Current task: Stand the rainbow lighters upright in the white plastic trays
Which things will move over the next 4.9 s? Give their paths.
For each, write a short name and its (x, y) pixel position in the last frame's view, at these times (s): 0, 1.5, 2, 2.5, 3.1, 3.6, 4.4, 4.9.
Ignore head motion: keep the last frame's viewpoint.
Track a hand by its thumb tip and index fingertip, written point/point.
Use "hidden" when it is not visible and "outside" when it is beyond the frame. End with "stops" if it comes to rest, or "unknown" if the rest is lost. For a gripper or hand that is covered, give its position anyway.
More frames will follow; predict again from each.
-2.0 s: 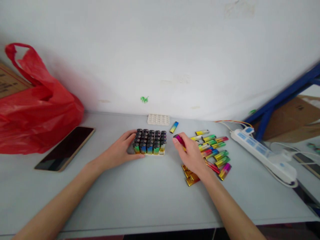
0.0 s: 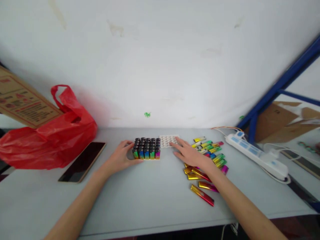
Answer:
white tray full of lighters: (147, 149) (163, 133) stops
white plastic tray: (169, 141) (188, 138) (186, 141) (179, 148) (165, 158) (165, 158) (160, 154) (167, 157)
magenta-gold lighter: (158, 154) (172, 135) stops
silver-gold lighter: (199, 139) (199, 139) (199, 139) (199, 139) (199, 138) (193, 128) (166, 145) (172, 142)
left hand: (143, 161)/(138, 149) (167, 149)/(167, 143) (178, 151)/(179, 149) (176, 160)/(176, 157) (156, 167)/(155, 152) (159, 165)/(161, 146) (164, 166)/(162, 149) (160, 168)/(159, 152)
right hand: (174, 152)/(170, 143) (205, 137)/(203, 136) (218, 133)/(217, 132) (211, 135)/(208, 134) (202, 140)/(201, 139) (192, 124)/(192, 126) (163, 144)/(166, 154) (165, 138)/(173, 149)

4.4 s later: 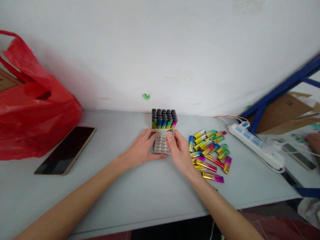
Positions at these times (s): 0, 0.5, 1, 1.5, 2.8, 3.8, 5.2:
white plastic tray: (163, 145) (169, 147) (169, 147) (171, 148) (172, 152) (172, 150) (171, 144)
silver-gold lighter: (170, 134) (176, 131) (179, 137) (180, 136) (161, 139) (159, 139) (159, 135)
green-gold lighter: (210, 134) (210, 134) (210, 134) (210, 134) hidden (208, 124) (181, 134)
left hand: (164, 155)/(162, 137) (161, 157)/(159, 140) (161, 158)/(159, 140) (162, 160)/(162, 142) (162, 162)/(161, 143) (160, 161)/(160, 142) (162, 155)/(161, 138)
right hand: (168, 133)/(169, 144) (169, 126)/(177, 138) (171, 134)/(179, 143) (173, 133)/(177, 141) (194, 126)/(190, 124) (202, 123)/(197, 123) (179, 124)/(178, 140)

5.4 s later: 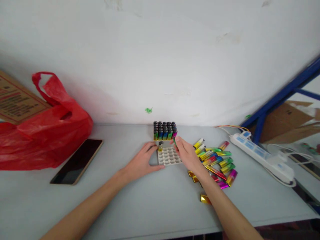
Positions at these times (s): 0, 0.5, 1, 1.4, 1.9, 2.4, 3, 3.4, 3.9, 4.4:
green-gold lighter: (176, 146) (168, 147) (163, 148) (161, 149) stops
green-gold lighter: hidden hidden hidden hidden (224, 153) (224, 153) (233, 144) (202, 135) (178, 149) (179, 151)
right hand: (175, 137)/(171, 147) (166, 145)/(165, 146) (160, 150)/(162, 148) (176, 144)/(172, 141) (182, 139)/(180, 139) (230, 151)/(231, 148) (231, 148)/(229, 144) (203, 133)/(202, 136) (173, 139)/(172, 146) (172, 147)/(176, 157)

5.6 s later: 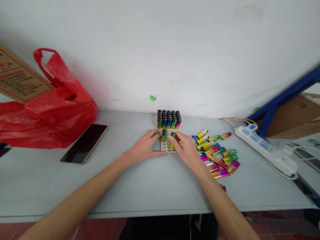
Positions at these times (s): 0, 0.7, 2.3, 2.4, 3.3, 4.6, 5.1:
green-gold lighter: (173, 140) (164, 140) stops
red-gold lighter: (223, 189) (223, 189) (185, 130) (184, 131) (181, 136) (166, 142) (164, 142)
right hand: (169, 136)/(172, 143) (163, 143)/(167, 143) (183, 116)/(181, 133) unknown

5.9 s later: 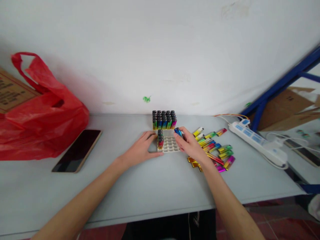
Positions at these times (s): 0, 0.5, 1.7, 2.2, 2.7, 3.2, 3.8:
blue-gold lighter: (179, 133) (177, 139) (172, 138) (165, 144) (164, 146) (161, 147) (158, 148)
right hand: (174, 133)/(176, 137) (176, 130)/(178, 145) (168, 138)/(167, 141) (163, 144)/(162, 144) (159, 150)/(162, 149) (193, 122)/(191, 134) (193, 130)/(196, 123)

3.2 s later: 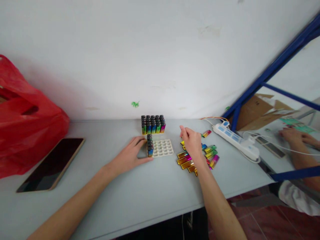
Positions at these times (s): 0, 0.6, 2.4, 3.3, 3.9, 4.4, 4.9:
white plastic tray: (161, 148) (159, 151) (159, 154) (158, 156) (155, 154) (156, 151) (157, 151)
red-gold lighter: (150, 147) (148, 148) (147, 150) (147, 151) (146, 151) (144, 149) (143, 147)
silver-gold lighter: (185, 133) (184, 132) (169, 138) (156, 141) (153, 143) (153, 140) (152, 140)
right hand: (181, 126)/(180, 138) (182, 133)/(184, 127) (168, 133)/(162, 143) (154, 141)/(155, 137) (152, 147)/(149, 140) (166, 134)/(167, 121) (204, 123)/(203, 121)

